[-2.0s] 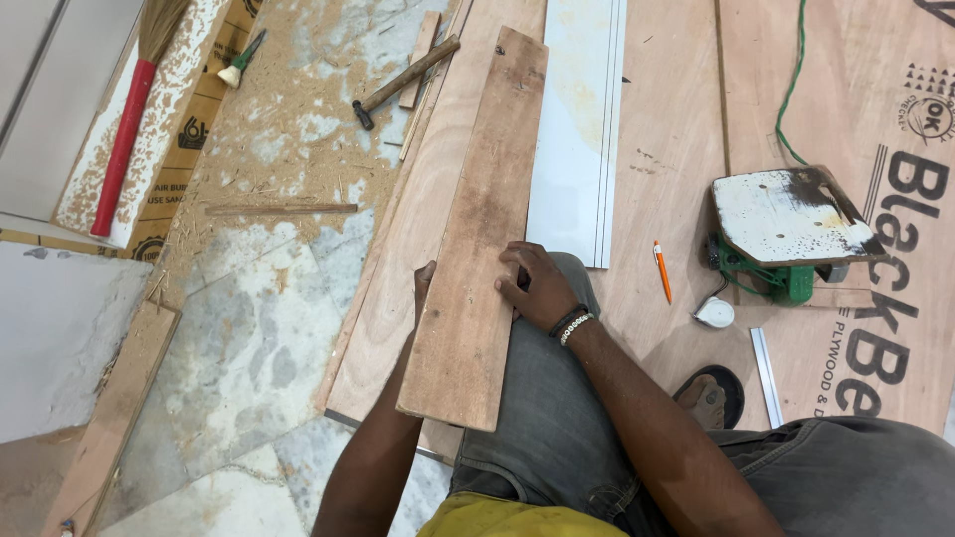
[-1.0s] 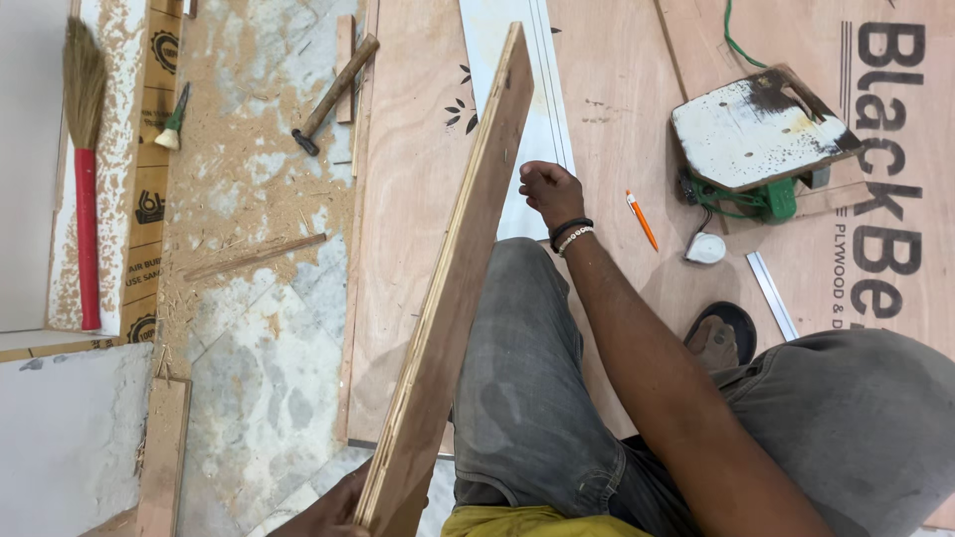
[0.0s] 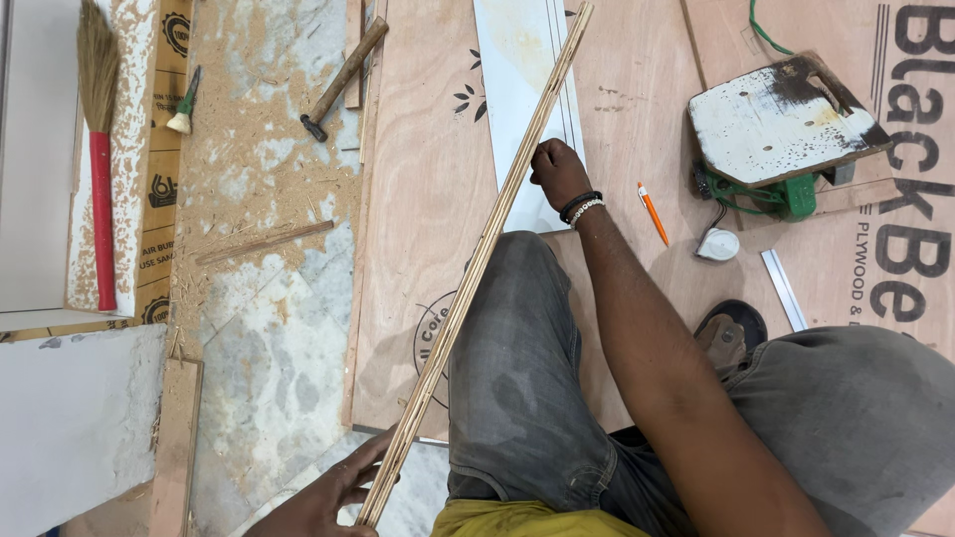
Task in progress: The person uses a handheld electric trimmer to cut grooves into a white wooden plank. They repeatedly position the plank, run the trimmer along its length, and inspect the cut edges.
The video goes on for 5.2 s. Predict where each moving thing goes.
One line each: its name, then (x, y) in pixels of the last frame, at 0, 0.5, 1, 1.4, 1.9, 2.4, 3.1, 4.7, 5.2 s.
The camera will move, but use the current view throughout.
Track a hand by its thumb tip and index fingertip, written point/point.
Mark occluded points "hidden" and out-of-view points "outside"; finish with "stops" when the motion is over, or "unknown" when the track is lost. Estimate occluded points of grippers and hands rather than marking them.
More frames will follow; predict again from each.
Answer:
plywood strip with one white face: (477, 268) (480, 248) (510, 187) (506, 238) (512, 256) (410, 299) (425, 225) (441, 200) (441, 200)
left hand: (379, 534)/(392, 430) (378, 450)/(392, 425) (468, 352)/(441, 320) (460, 321)/(443, 301) (470, 322)/(454, 308) (401, 300)/(386, 298) (371, 254)/(368, 260) unknown
right hand: (538, 148)/(535, 161) (545, 138)/(514, 150) (571, 114)/(536, 125) (612, 123)/(564, 143) (622, 129)/(614, 117) (578, 131)/(576, 128) (519, 114)/(531, 101) unknown

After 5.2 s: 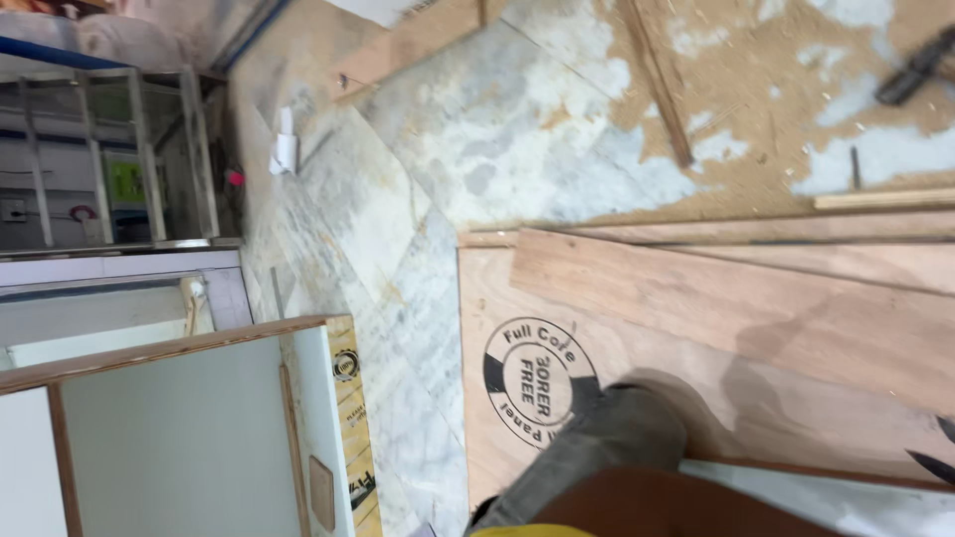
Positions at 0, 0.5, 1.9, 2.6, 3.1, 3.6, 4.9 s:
plywood strip with one white face: (776, 313) (776, 313) (776, 313) (776, 313) (776, 313) (776, 313) outside

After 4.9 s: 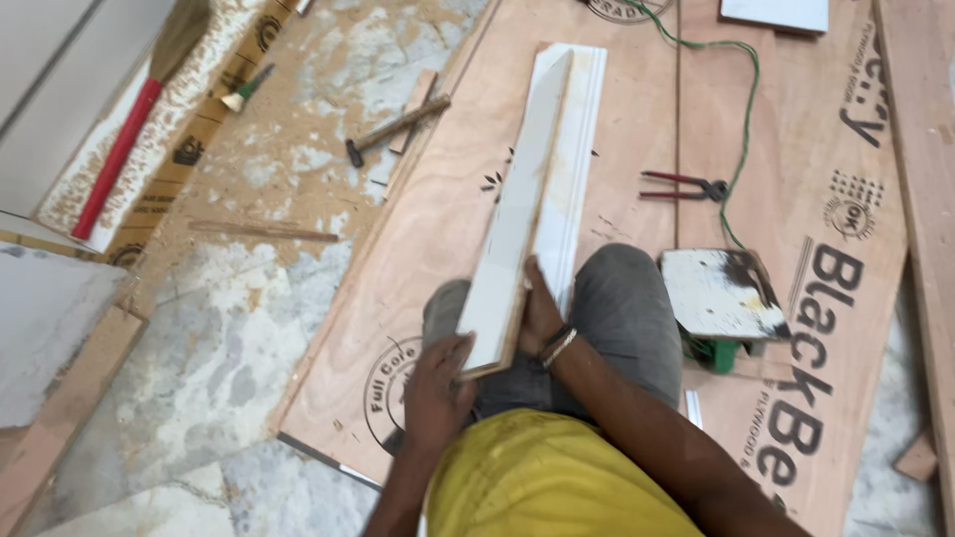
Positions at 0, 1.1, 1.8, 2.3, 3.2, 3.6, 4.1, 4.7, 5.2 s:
plywood strip with one white face: (522, 216) (543, 168) (497, 293) (490, 276) (506, 224) (506, 229) (505, 233) (484, 266) (482, 267)
left hand: (467, 381)/(468, 339) (520, 297)/(492, 267) (438, 257)/(422, 234) (429, 271)/(407, 250) (520, 212)/(508, 189) (519, 214)/(510, 190) (518, 214)/(510, 189) (511, 226)/(502, 202) (510, 225)/(500, 202)
right hand: (533, 255)/(494, 269) (546, 246)/(553, 256) (507, 332)/(500, 345) (515, 335)/(504, 343) (525, 313)/(511, 317) (523, 315)/(511, 317) (521, 315)/(509, 318) (518, 321)/(505, 326) (519, 320)/(504, 326)

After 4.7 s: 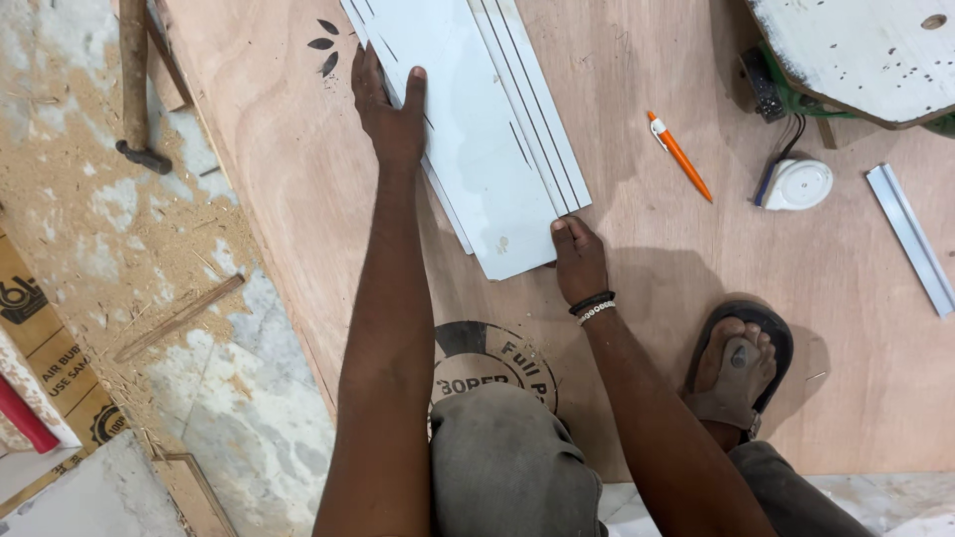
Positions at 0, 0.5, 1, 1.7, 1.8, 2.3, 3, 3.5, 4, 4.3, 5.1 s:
plywood strip with one white face: (455, 104) (457, 108) (455, 88) (433, 32) (428, 41) (451, 68) (453, 51) (454, 47) (455, 42) (452, 48) (449, 41)
green electric trimmer with base plate: (854, 57) (854, 57) (854, 57) (857, 16) (841, 31) (724, 120) (673, 231) (653, 175) (624, 102) (606, 44) outside
left hand: (420, 72)/(370, 43) (417, 73)/(368, 46) (410, 17)/(360, 34) (405, 10)/(354, 20) (405, 10)/(353, 19) (407, 18)/(365, 33) (412, 15)/(368, 31) (410, 14)/(365, 29) (414, 13)/(368, 28) stops
right hand: (556, 220)/(545, 232) (556, 221)/(544, 235) (554, 219)/(545, 229) outside outside/(904, 14) (883, 110)/(740, 182) (726, 320)/(675, 318) (705, 256)/(655, 264) (675, 162)/(629, 187) (662, 90)/(612, 129) outside

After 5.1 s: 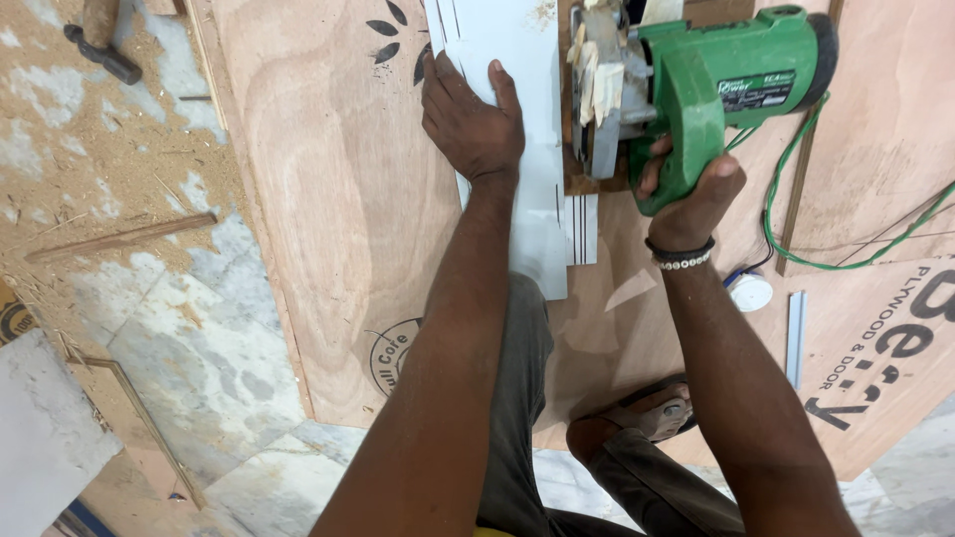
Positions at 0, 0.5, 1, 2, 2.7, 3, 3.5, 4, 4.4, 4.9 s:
plywood strip with one white face: (515, 104) (514, 83) (499, 31) outside outside outside outside outside outside outside
green electric trimmer with base plate: (679, 82) (694, 1) outside outside outside outside outside outside outside outside
left hand: (494, 66)/(438, 54) (496, 61)/(440, 50) (498, 66)/(438, 56) (503, 68)/(443, 60) (506, 64)/(446, 56) (507, 43)/(446, 35) (496, 37)/(438, 31) (494, 13)/(443, 13) (487, 7)/(434, 4) (486, 7)/(430, 4)
right hand: (739, 166)/(666, 144) (779, 33)/(685, 30) outside outside outside outside outside outside outside outside

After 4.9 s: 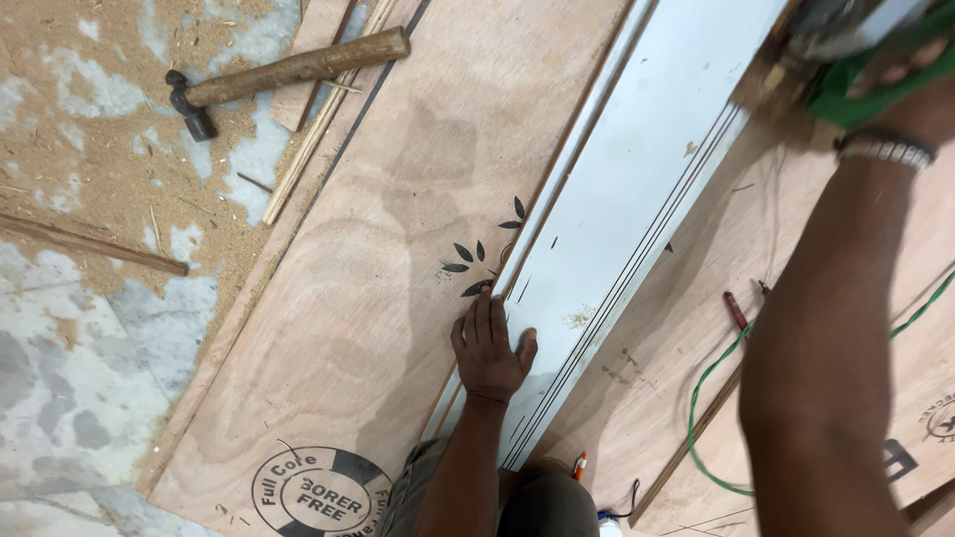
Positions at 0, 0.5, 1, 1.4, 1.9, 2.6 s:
plywood strip with one white face: (597, 239) (587, 245) (577, 250) (552, 280) (508, 341) (515, 358)
green electric trimmer with base plate: (865, 52) (867, 306) (831, 358) (736, 397) (729, 479) outside
left hand: (530, 327)/(495, 296) (522, 329)/(489, 296) (522, 333)/(488, 299) (513, 336)/(478, 306) (498, 347)/(465, 318) (544, 362)/(516, 318)
right hand: outside/(954, 51) (948, 408)/(939, 391) (783, 398)/(776, 380) (708, 467)/(714, 450) outside outside

